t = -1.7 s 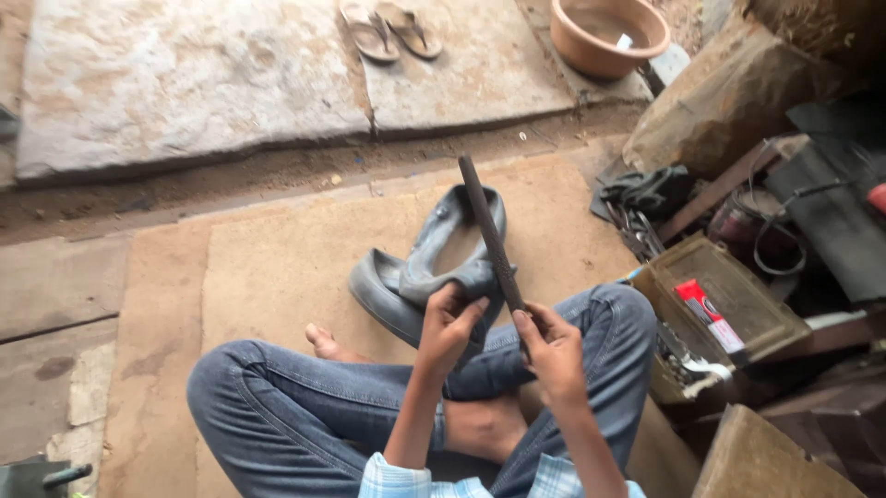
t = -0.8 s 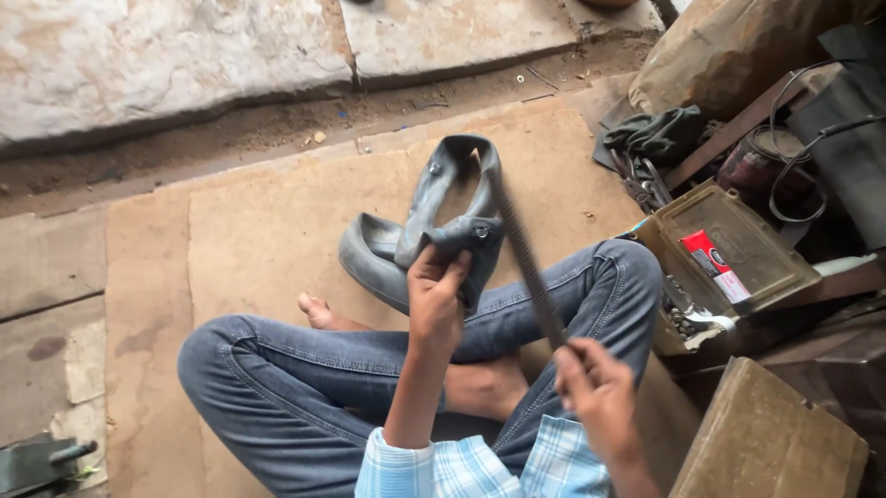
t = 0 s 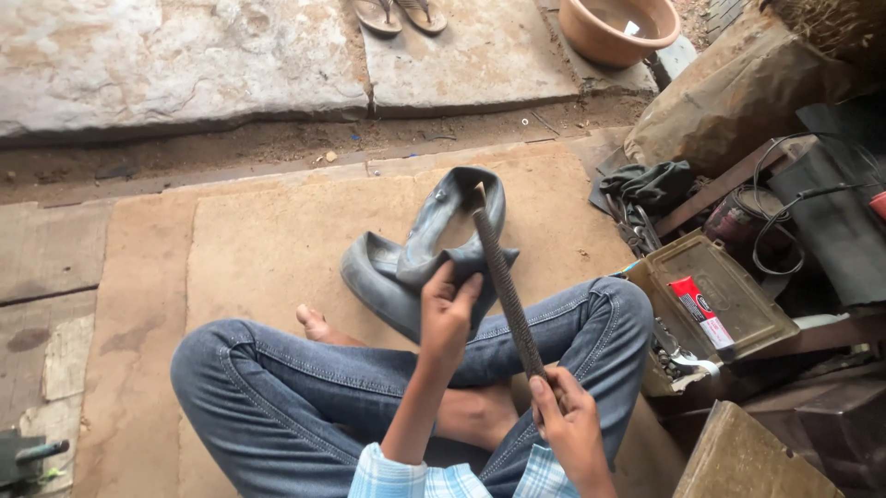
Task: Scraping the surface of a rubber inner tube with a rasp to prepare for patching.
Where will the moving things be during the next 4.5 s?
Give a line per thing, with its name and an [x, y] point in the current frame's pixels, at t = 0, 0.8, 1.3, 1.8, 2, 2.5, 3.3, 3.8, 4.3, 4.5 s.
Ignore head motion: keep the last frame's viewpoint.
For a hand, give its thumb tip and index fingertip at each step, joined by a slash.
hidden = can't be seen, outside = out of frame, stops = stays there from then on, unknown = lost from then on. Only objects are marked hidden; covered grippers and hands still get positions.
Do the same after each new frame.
gray rubber inner tube: [419, 260] [437, 262] [428, 260] [423, 252] [437, 266] [422, 257] [433, 261] [428, 258] [431, 246] [431, 272]
long metal rasp: [509, 302] [546, 245] [511, 285] [496, 304] [520, 236] [495, 279] [503, 235] [510, 245] [495, 302] [527, 226]
left hand: [480, 276]/[485, 267] [531, 311]/[520, 310] [496, 289]/[497, 284] [472, 278]/[480, 267] [513, 301]/[515, 297] [481, 280]/[488, 275] [494, 281]/[499, 277] [489, 276]/[482, 285] [449, 262]/[458, 259] [513, 300]/[512, 301]
right hand: [534, 380]/[528, 383] [554, 321]/[537, 337] [531, 360]/[525, 367] [525, 372]/[523, 379] [528, 314]/[519, 327] [524, 350]/[523, 361] [520, 312]/[523, 327] [529, 322]/[528, 333] [522, 373]/[526, 380] [541, 293]/[536, 308]

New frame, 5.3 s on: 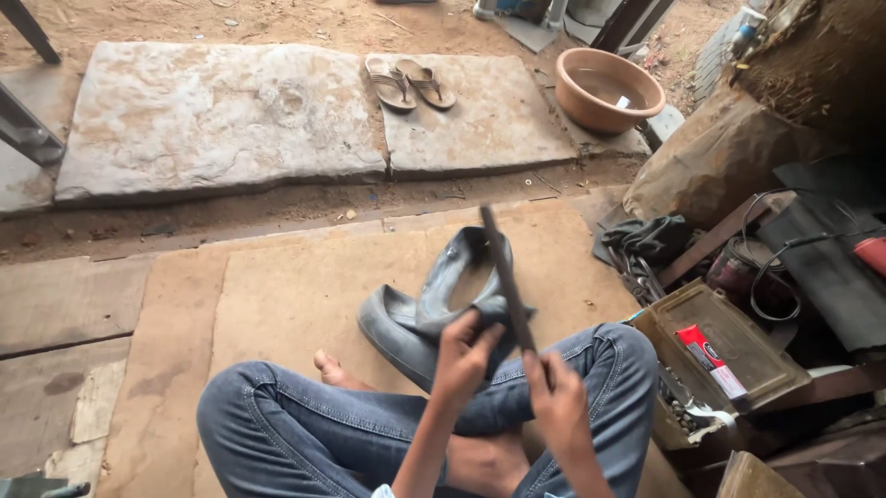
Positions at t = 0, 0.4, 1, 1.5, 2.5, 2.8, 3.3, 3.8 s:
gray rubber inner tube: [436, 313] [443, 301] [447, 305] [447, 308] [447, 294] [437, 303] [443, 303] [444, 304]
long metal rasp: [509, 290] [523, 262] [535, 271] [535, 275] [516, 336] [503, 238] [532, 357] [514, 368]
left hand: [504, 330]/[504, 328] [512, 328]/[513, 323] [525, 339]/[521, 338] [522, 334]/[523, 330] [482, 308]/[488, 303] [505, 325]/[508, 317] [494, 319]/[499, 318] [477, 315]/[485, 310]
right hand: [528, 358]/[533, 373] [529, 334]/[531, 353] [543, 350]/[544, 372] [548, 350]/[546, 371] [542, 407]/[542, 419] [522, 316]/[528, 330] [539, 436]/[547, 431] [540, 445]/[561, 406]

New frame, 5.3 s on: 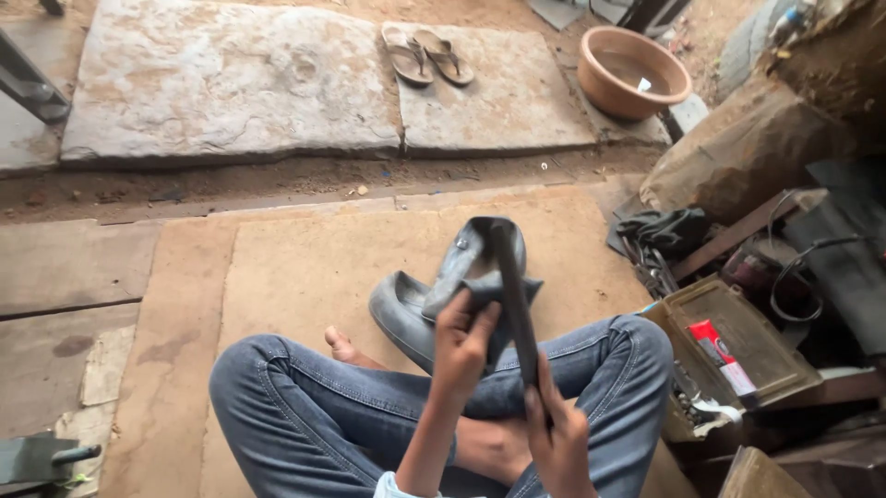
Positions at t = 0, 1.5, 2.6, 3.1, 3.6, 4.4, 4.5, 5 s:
long metal rasp: [518, 311] [507, 245] [504, 301] [491, 344] [522, 253] [528, 350] [525, 342] [516, 334]
left hand: [488, 303]/[494, 298] [506, 331]/[512, 316] [486, 313]/[493, 296] [471, 309]/[473, 290] [508, 320]/[510, 309] [496, 312]/[497, 294] [493, 311]/[498, 296] [480, 299]/[483, 281]
right hand: [527, 393]/[540, 355] [520, 331]/[530, 294] [514, 382]/[529, 341] [516, 419]/[527, 380] [536, 351]/[550, 313] [554, 430]/[562, 393] [546, 436]/[554, 401] [538, 410]/[544, 378]

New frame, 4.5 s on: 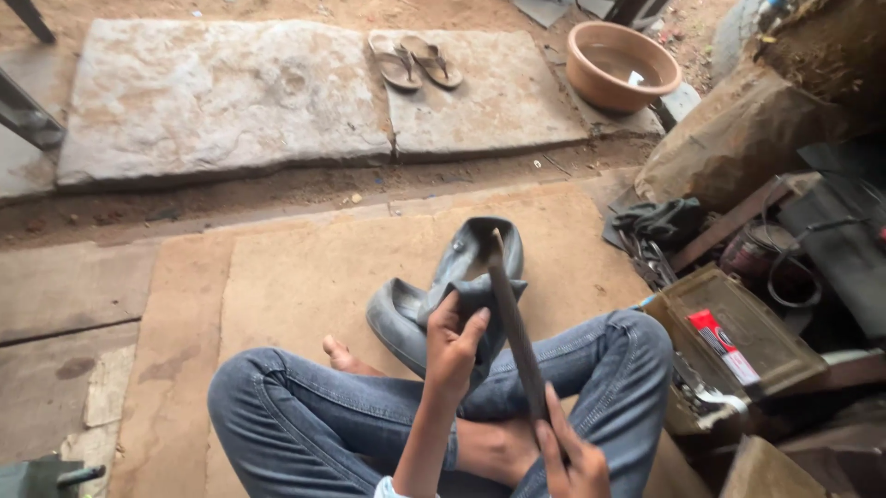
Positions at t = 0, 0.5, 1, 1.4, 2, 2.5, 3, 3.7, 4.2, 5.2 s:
long metal rasp: [519, 339] [510, 331] [528, 282] [480, 244] [482, 253] [490, 300] [490, 305] [484, 314] [462, 254] [502, 291]
left hand: [486, 311]/[490, 294] [472, 299]/[474, 280] [495, 312]/[501, 298] [481, 304]/[485, 293] [476, 302]/[480, 288] [466, 299]/[472, 290] [466, 297]/[470, 285] [454, 294]/[455, 279] [461, 299]/[463, 286] [492, 316]/[495, 299]
right hand: [545, 433]/[551, 398] [536, 407]/[540, 374] [546, 362]/[555, 330] [504, 323]/[512, 287] [498, 329]/[510, 291] [513, 376]/[520, 337] [512, 355]/[516, 318] [509, 380]/[514, 342] [492, 322]/[492, 289] [528, 366]/[538, 329]

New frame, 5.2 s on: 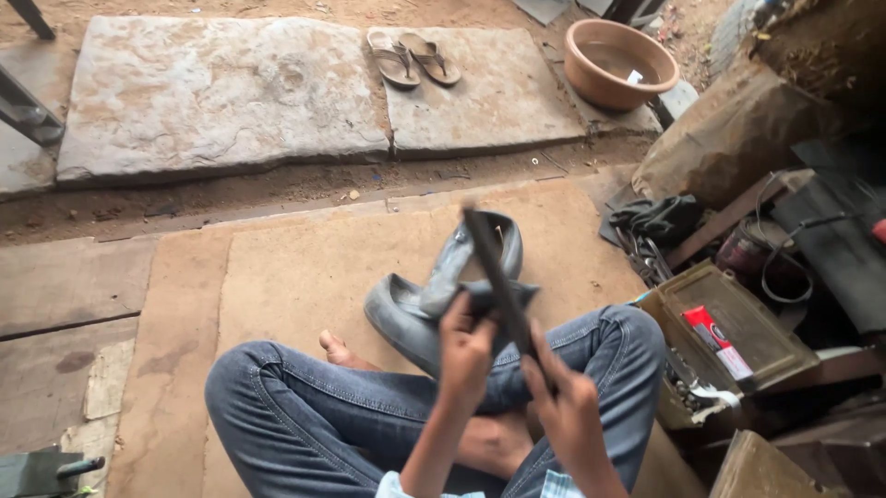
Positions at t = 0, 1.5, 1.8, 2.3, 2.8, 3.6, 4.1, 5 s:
gray rubber inner tube: [443, 295] [433, 304] [438, 282] [436, 293] [450, 300] [465, 304] [463, 294] [481, 305]
long metal rasp: [501, 288] [522, 239] [507, 351] [528, 222] [559, 230] [582, 241] [516, 362] [589, 268]
left hand: [490, 311]/[494, 295] [505, 317]/[511, 300] [449, 295]/[451, 283] [503, 314]/[507, 302] [535, 336]/[539, 325] [560, 343]/[566, 333] [457, 307]/[462, 295] [566, 364]/[556, 361]
right hand: [525, 362]/[536, 325] [527, 322]/[542, 286] [546, 435]/[555, 399] [535, 316]/[548, 282] [562, 322]/[577, 289] [586, 337]/[601, 307] [553, 453]/[556, 405] [581, 376]/[607, 324]

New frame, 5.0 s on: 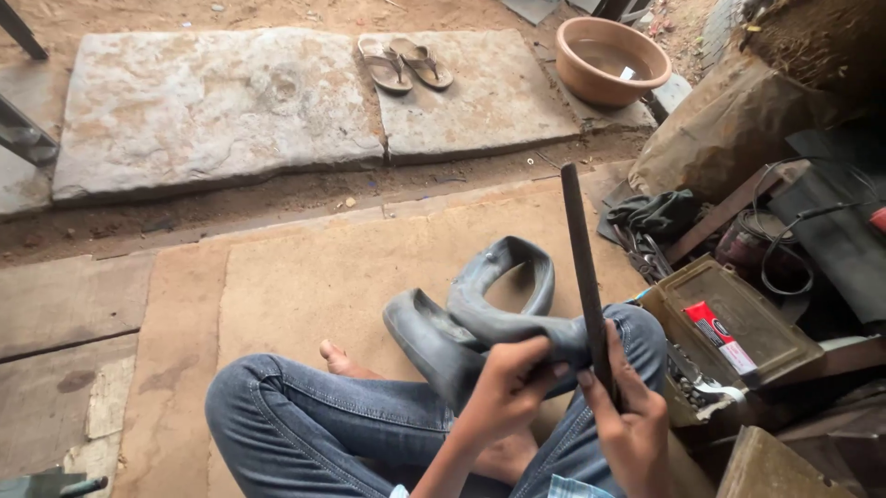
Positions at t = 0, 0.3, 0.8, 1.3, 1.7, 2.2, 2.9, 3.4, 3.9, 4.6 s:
gray rubber inner tube: [478, 318] [460, 311] [464, 324] [448, 318] [455, 320] [445, 316] [448, 320] [438, 324] [438, 317] [458, 303]
long metal rasp: [586, 274] [511, 367] [532, 260] [531, 245] [498, 353] [520, 303] [510, 321] [513, 263] [481, 241] [475, 262]
left hand: [567, 375]/[557, 371] [436, 300]/[441, 287] [540, 352]/[547, 342] [518, 344]/[523, 328] [454, 308]/[460, 296] [513, 338]/[515, 333] [502, 336]/[502, 327] [511, 345]/[503, 339] [491, 335]/[489, 331] [491, 329]/[493, 319]
right hand: [584, 385]/[608, 330] [554, 456]/[559, 405] [558, 346]/[566, 307] [544, 335]/[553, 300] [543, 433]/[542, 390] [550, 384]/[555, 351] [545, 404]/[545, 369] [535, 339]/[539, 311] [509, 320]/[510, 290] [512, 335]/[512, 301]

